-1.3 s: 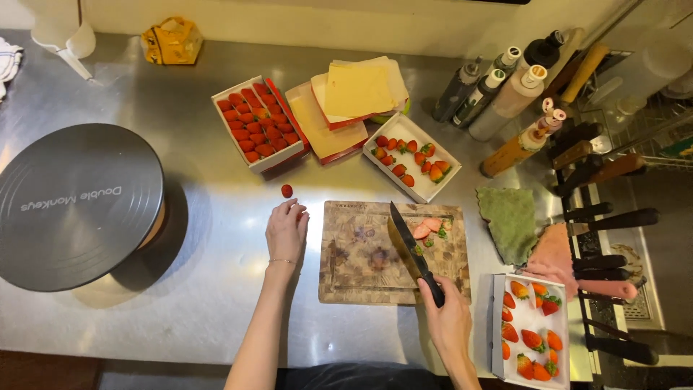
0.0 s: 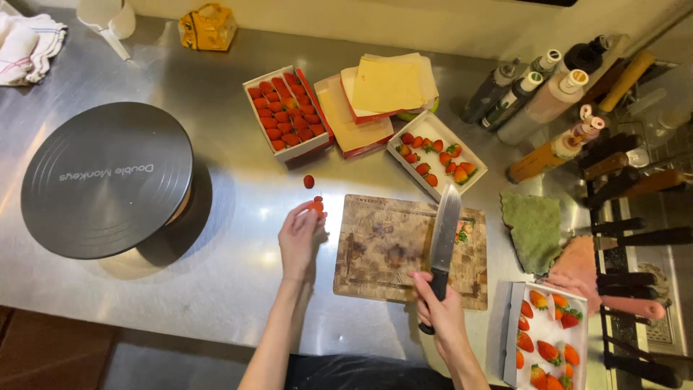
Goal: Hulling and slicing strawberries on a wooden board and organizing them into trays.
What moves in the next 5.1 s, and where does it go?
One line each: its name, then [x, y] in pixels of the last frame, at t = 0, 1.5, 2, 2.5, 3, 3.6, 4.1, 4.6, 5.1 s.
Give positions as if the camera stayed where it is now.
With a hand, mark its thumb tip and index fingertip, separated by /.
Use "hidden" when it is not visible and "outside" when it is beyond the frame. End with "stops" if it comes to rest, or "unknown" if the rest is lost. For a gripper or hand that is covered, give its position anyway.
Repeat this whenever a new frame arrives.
black-handled kitchen knife: [441, 251] [412, 235] [447, 252] [464, 253] [446, 267] [462, 246] [461, 252] [460, 256] [495, 293]
small cut strawberry piece: [316, 207] [301, 212] [308, 178] [296, 200] stops
orange-red strawberry: hidden hidden hidden hidden hidden hidden [429, 163] [421, 194] [435, 243]
left hand: [316, 211]/[315, 203] [309, 209]/[305, 203] [314, 179]/[311, 172] [382, 159]/[382, 155] [425, 136]/[432, 133] [416, 158]/[418, 151] [444, 165]/[444, 155] [417, 201]/[419, 183] [436, 250]/[432, 239]
right hand: [417, 277]/[408, 275] [394, 257]/[386, 246] [431, 275]/[422, 268] [457, 275]/[453, 275] [448, 292]/[442, 304] [460, 274]/[440, 284] [459, 279]/[440, 286] [457, 283]/[436, 291] [487, 319]/[462, 322]

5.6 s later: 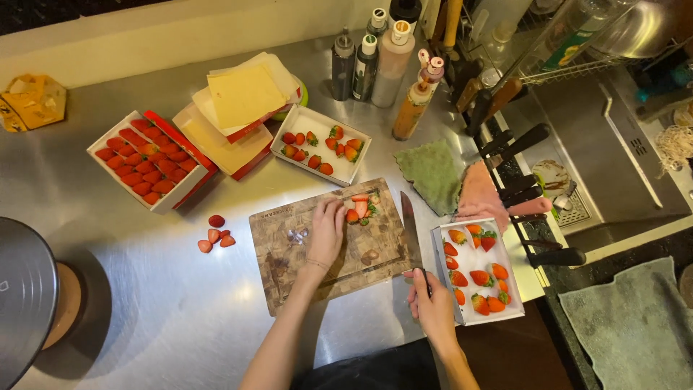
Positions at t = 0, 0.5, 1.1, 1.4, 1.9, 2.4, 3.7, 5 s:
black-handled kitchen knife: [414, 244] [404, 221] [391, 222] [392, 223] [331, 247] [331, 251] [328, 255] [341, 265]
plump red strawberry: [325, 168] [326, 170] [338, 196] [334, 217] [307, 236] [309, 235] [296, 232] [285, 244]
left hand: [344, 209]/[344, 202] [341, 171]/[320, 159] [334, 208]/[339, 184] [329, 226]/[332, 202] [312, 244]/[303, 230] [312, 243]/[306, 229] [302, 239]/[294, 230] [291, 253]/[280, 240]
right hand: [418, 270]/[401, 278] [405, 248]/[418, 245] [396, 259]/[408, 237] [399, 261]/[410, 239] [353, 279]/[357, 285] [347, 280]/[359, 274] [350, 285]/[358, 283] [366, 290]/[367, 316]

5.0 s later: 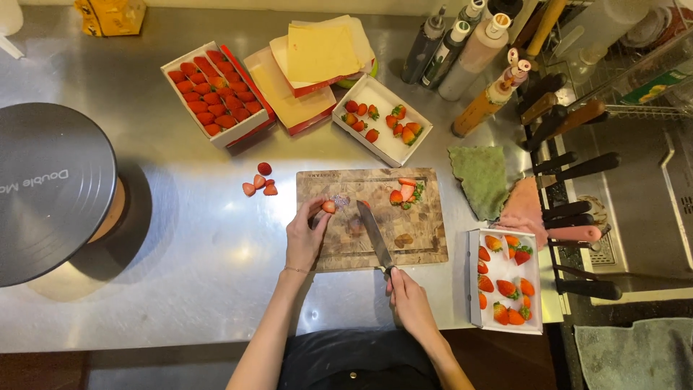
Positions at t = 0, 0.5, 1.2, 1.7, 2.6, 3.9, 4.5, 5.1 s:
black-handled kitchen knife: [376, 241] [384, 252] [416, 247] [420, 234] [455, 255] [455, 165] [444, 182] [446, 162]
plump red strawberry: [328, 206] [375, 207] stops
strawberry half: [365, 205] [355, 210] [354, 210] [378, 195] stops
left hand: [331, 217]/[324, 201] [364, 236]/[369, 221] [358, 210]/[358, 198] [344, 220]/[351, 208] [378, 199]/[363, 173] [390, 136]/[394, 134] [368, 128]/[362, 119] [350, 117]/[359, 124]
right hand: [396, 270]/[390, 295] [390, 275]/[407, 268] [424, 277]/[430, 279] [427, 269]/[440, 262] [455, 273]/[452, 274] [431, 191]/[433, 194] [435, 209]/[432, 208] [442, 184]/[446, 182]

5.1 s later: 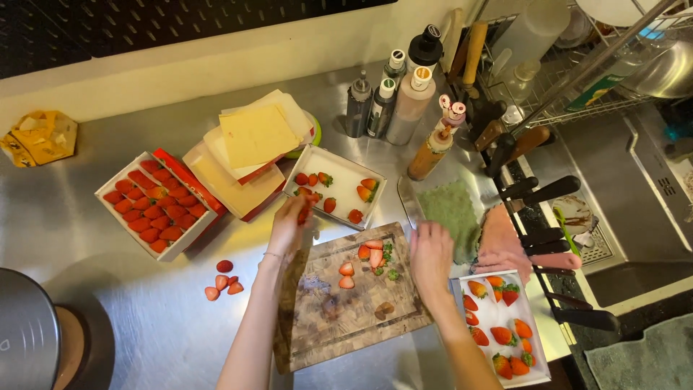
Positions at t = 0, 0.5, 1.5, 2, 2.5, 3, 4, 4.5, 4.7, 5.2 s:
handful of whole strawberries: [303, 212] [316, 194] [264, 209] [296, 292] hidden hidden hidden hidden hidden hidden
handful of small strawberries: hidden hidden [318, 187] [318, 187] [318, 187] [318, 187] [310, 170] [272, 151] [275, 178] hidden
whole red strawberry: hidden hidden hidden hidden hidden [322, 198] [322, 198] [322, 194] [325, 197] [481, 245]
left hand: [301, 196]/[312, 199] [324, 195]/[324, 197] [254, 193]/[271, 197] [293, 271]/[305, 283] [496, 346]/[500, 337] [423, 281]/[422, 262] [311, 175]/[316, 169] [288, 144]/[280, 144] [261, 159]/[281, 156] [432, 268]/[436, 269]
right hand: [413, 235]/[417, 230] [365, 209]/[364, 194] [363, 191]/[363, 183] [360, 207]/[329, 190] [356, 177]/[352, 166] [486, 309]/[488, 283] [330, 185]/[321, 180] [328, 201]/[315, 189] [331, 203]/[323, 201] [471, 242]/[475, 229]

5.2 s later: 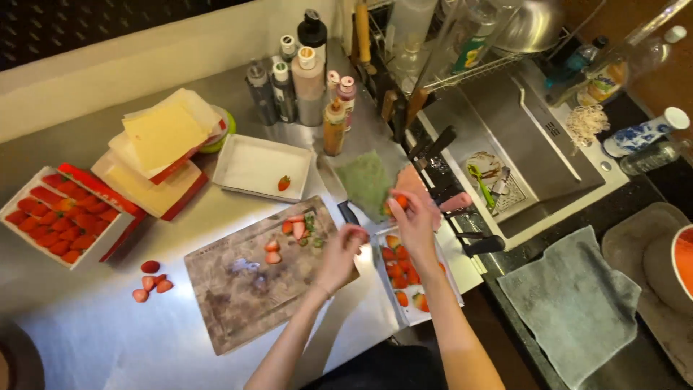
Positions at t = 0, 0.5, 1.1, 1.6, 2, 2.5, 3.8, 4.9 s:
black-handled kitchen knife: [338, 195] [338, 195] [338, 195] [338, 195] [338, 195] [338, 195] [338, 195] [335, 243]
whole red strawberry: [398, 203] [440, 260] [462, 273] [464, 278] [469, 274] [450, 285] hidden hidden
small leafy strawberry: [284, 183] [282, 185] [280, 187] [351, 238] [436, 298] hidden hidden hidden
left hand: [362, 233]/[367, 233] [295, 194]/[295, 177] [288, 189]/[280, 186] [437, 290]/[431, 285] [438, 301]/[437, 290] [404, 272]/[404, 262] [260, 241]/[242, 231] [302, 220]/[299, 206]
right hand: [387, 201]/[391, 189] [432, 264]/[443, 255] [470, 279]/[466, 266] [469, 277]/[465, 269] [485, 275]/[472, 266] [456, 288]/[453, 277] [359, 264]/[356, 246] [349, 284]/[354, 262]

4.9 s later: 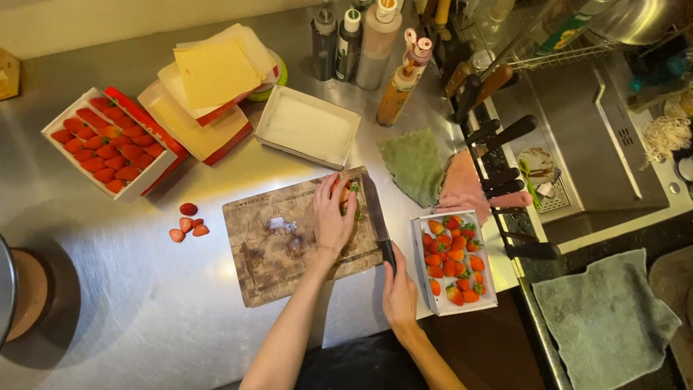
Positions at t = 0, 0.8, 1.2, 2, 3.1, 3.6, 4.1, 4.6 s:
black-handled kitchen knife: [378, 222] [369, 222] [347, 211] [344, 147] [502, 238] [493, 236] [488, 258] [363, 267]
pile of strawberry trimmings: [350, 198] [353, 192] [337, 189] [309, 125] [331, 142] stops
orange strawberry with green top: hidden hidden hidden hidden hidden [436, 259] [436, 274] [345, 252]
left hand: [351, 194]/[349, 177] [355, 190]/[353, 175] [332, 172]/[330, 166] [340, 149]/[345, 129] [437, 257]/[429, 253] [431, 268]/[435, 270] [435, 282]/[430, 260] [354, 259]/[342, 247]
right hand: [386, 266]/[393, 245] [377, 265]/[382, 243] [352, 257]/[360, 231] [363, 174]/[359, 163] [517, 272]/[504, 280] [502, 276]/[490, 275] [505, 286]/[480, 320] [391, 297]/[392, 310]

